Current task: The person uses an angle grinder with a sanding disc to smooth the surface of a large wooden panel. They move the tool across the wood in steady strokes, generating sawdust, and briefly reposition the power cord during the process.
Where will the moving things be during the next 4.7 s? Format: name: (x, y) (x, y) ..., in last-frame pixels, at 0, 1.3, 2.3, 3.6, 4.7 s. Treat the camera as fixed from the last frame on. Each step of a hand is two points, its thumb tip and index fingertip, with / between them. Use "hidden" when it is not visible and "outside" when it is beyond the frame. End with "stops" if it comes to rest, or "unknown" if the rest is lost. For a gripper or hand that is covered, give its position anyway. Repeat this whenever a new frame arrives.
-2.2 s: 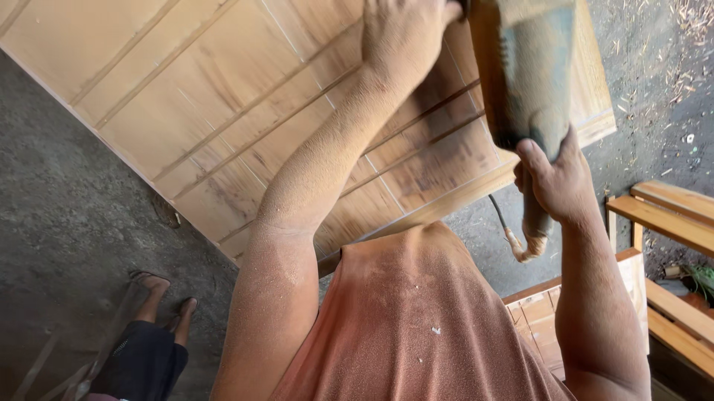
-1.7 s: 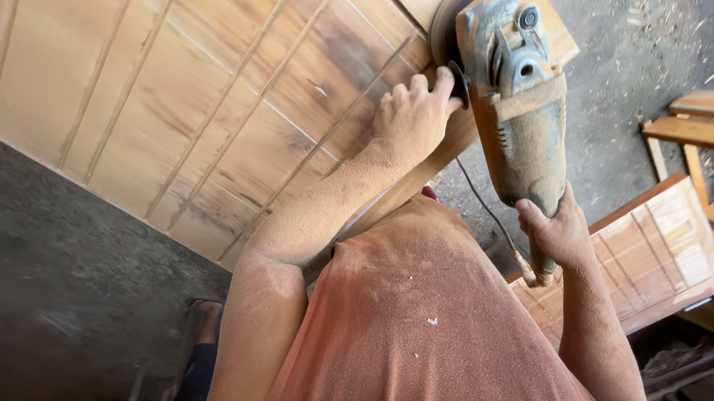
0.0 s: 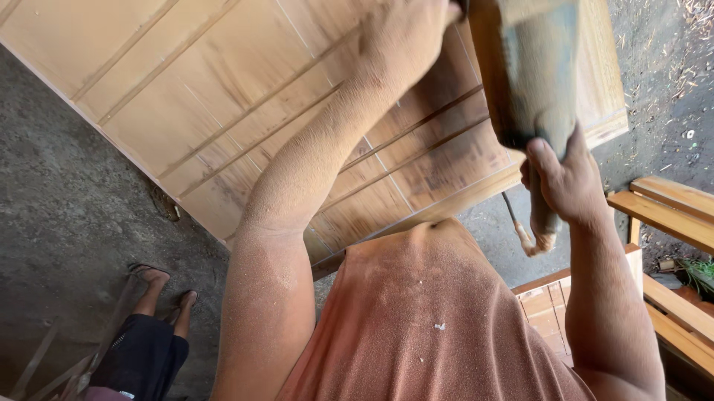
dusty angle grinder with sanding disc: (529, 56) (528, 237) (504, 246) (499, 19) (548, 238)
left hand: (473, 24)/outside (487, 204)/(484, 170) (469, 222)/(468, 187) outside (512, 207)/(505, 175)
right hand: (534, 141)/(557, 113) (502, 300)/(535, 283) (479, 307)/(492, 290) (496, 113)/(551, 71) (512, 300)/(535, 283)

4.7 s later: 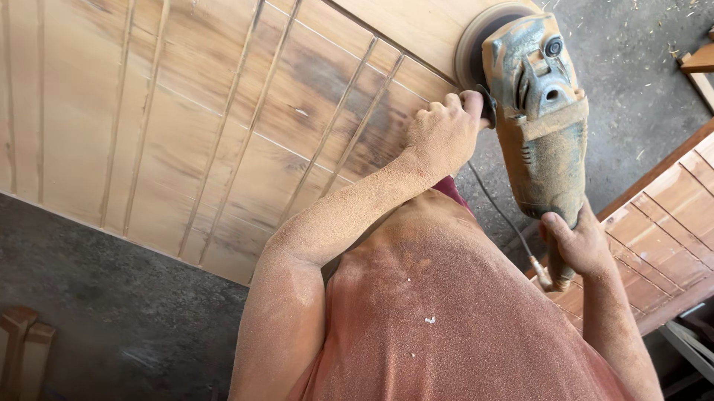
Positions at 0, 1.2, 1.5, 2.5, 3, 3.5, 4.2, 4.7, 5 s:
dusty angle grinder with sanding disc: (542, 136) (406, 11) (479, 64) (446, 47) outside (388, 17) (450, 114) (413, 93) (358, 44)
right hand: (543, 213)/(565, 188) (430, 74)/(471, 23) (503, 149)/(532, 110) (457, 133)/(480, 117) (353, 8)/(378, 24) (390, 57)/(426, 36) (460, 197)/(476, 176) (430, 175)/(468, 145) (413, 139)/(447, 93)

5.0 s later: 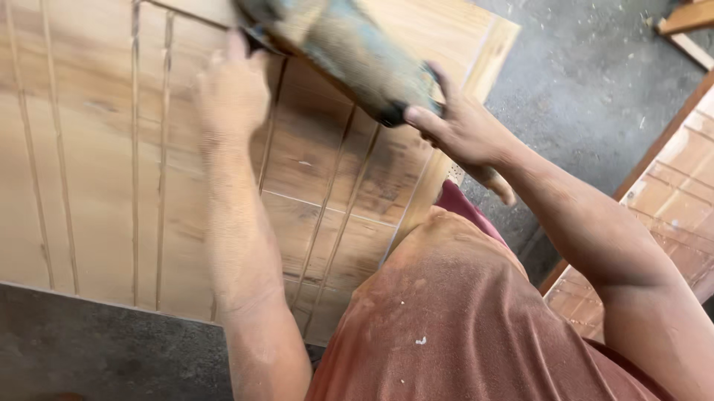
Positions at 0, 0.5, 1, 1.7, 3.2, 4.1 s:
dusty angle grinder with sanding disc: (346, 47) (504, 87) (513, 99) (391, 24) (451, 158) (391, 220)
left hand: (273, 49)/(246, 27) (431, 84)/(408, 66) (455, 94)/(430, 83) outside (388, 171)/(364, 151) (322, 243)/(315, 239)
right hand: (417, 121)/(440, 73) (534, 167)/(559, 129) (544, 174)/(557, 143) (400, 58)/(415, 57) (499, 224)/(516, 178) (449, 271)/(460, 217)

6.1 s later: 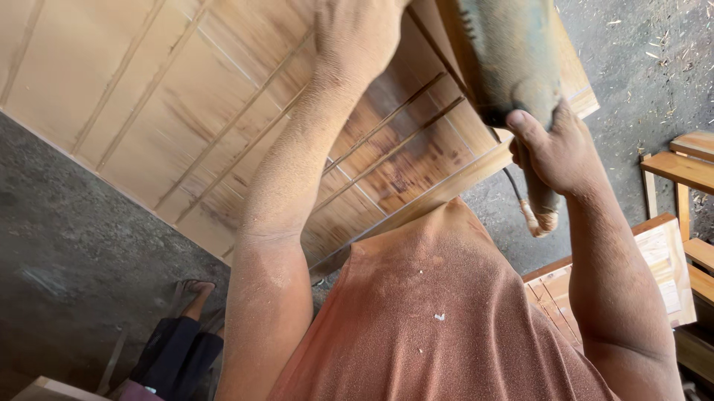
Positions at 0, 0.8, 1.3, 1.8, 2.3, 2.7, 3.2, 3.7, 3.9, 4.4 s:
dusty angle grinder with sanding disc: (508, 50) (572, 172) (564, 211) (508, 92) (512, 88) (539, 146) (548, 223) (516, 219) (477, 146) (485, 192)
left hand: outside/(385, 1) (511, 151)/(495, 124) (520, 189)/(514, 154) (436, 50)/(420, 21) (433, 43)/(415, 22) (471, 122)/(453, 86) (494, 198)/(480, 170) (469, 187)/(456, 159) (420, 122)/(409, 94) (428, 168)/(417, 128)
right hand: (511, 113)/(540, 92) (560, 247)/(574, 231) (544, 276)/(558, 258) (505, 174)/(547, 135) (512, 159)/(554, 128) (535, 224)/(571, 192) (534, 292)/(567, 259) (494, 292)/(541, 264) (475, 254)/(529, 213) (473, 271)/(513, 237)

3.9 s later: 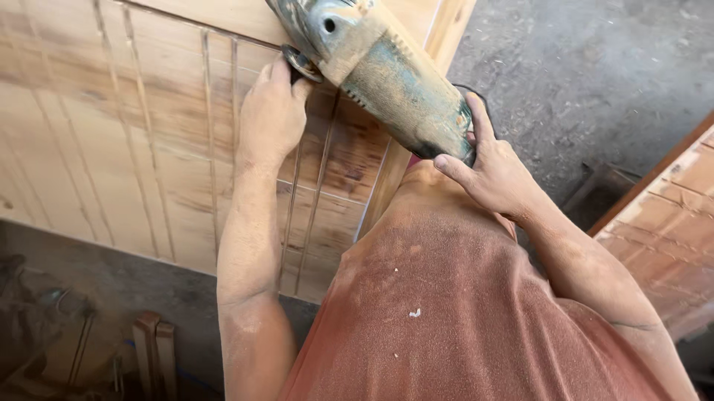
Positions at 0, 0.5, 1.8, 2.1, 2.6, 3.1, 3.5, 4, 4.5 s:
dusty angle grinder with sanding disc: (379, 69) (427, 104) outside (415, 6) (369, 41) (343, 67) (369, 38) (357, 122) (358, 142)
left hand: (315, 82)/(297, 65) (355, 115)/(329, 88) (272, 8)/(267, 9) (342, 30)/(332, 28) (297, 66)/(292, 67) (303, 99)/(276, 91) (307, 62)/(275, 49) (309, 139)/(288, 127) (306, 156)/(286, 142)
right hand: (444, 166)/(482, 97) (467, 184)/(498, 131) (430, 58)/(443, 4) (469, 104)/(486, 72) (438, 118)/(455, 69) (415, 138)/(433, 88) (448, 120)/(459, 83) (417, 188)/(428, 139) (406, 206)/(428, 154)

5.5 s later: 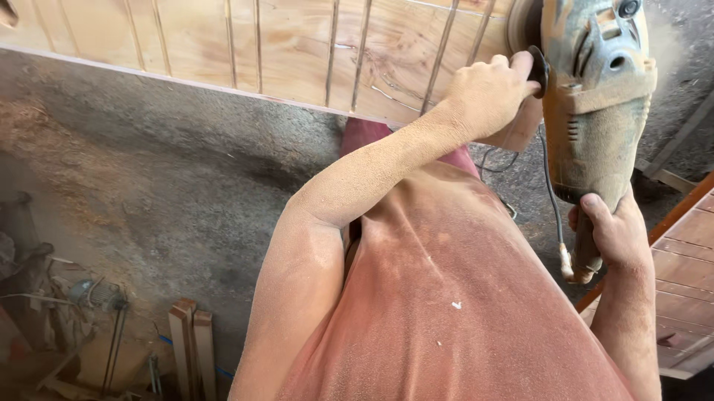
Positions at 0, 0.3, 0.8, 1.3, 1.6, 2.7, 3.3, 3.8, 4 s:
dusty angle grinder with sanding disc: (597, 114) (512, 112) (431, 64) (540, 133) (553, 122) (453, 87) (561, 106) (484, 111) (431, 83)
left hand: (537, 89)/(515, 71) (447, 98)/(431, 64) (364, 52)/(346, 12) (489, 113)/(472, 91) (496, 97)/(483, 74) (375, 55)/(359, 34) (491, 44)/(489, 40) (420, 99)/(404, 63) (360, 69)/(345, 36)
right hand: (585, 201)/(593, 178) (514, 197)/(531, 174) (450, 157)/(494, 119) (541, 207)/(571, 179) (546, 197)/(567, 170) (478, 173)/(513, 127) (544, 192)/(553, 167) (489, 198)/(519, 163) (461, 169)/(506, 115)

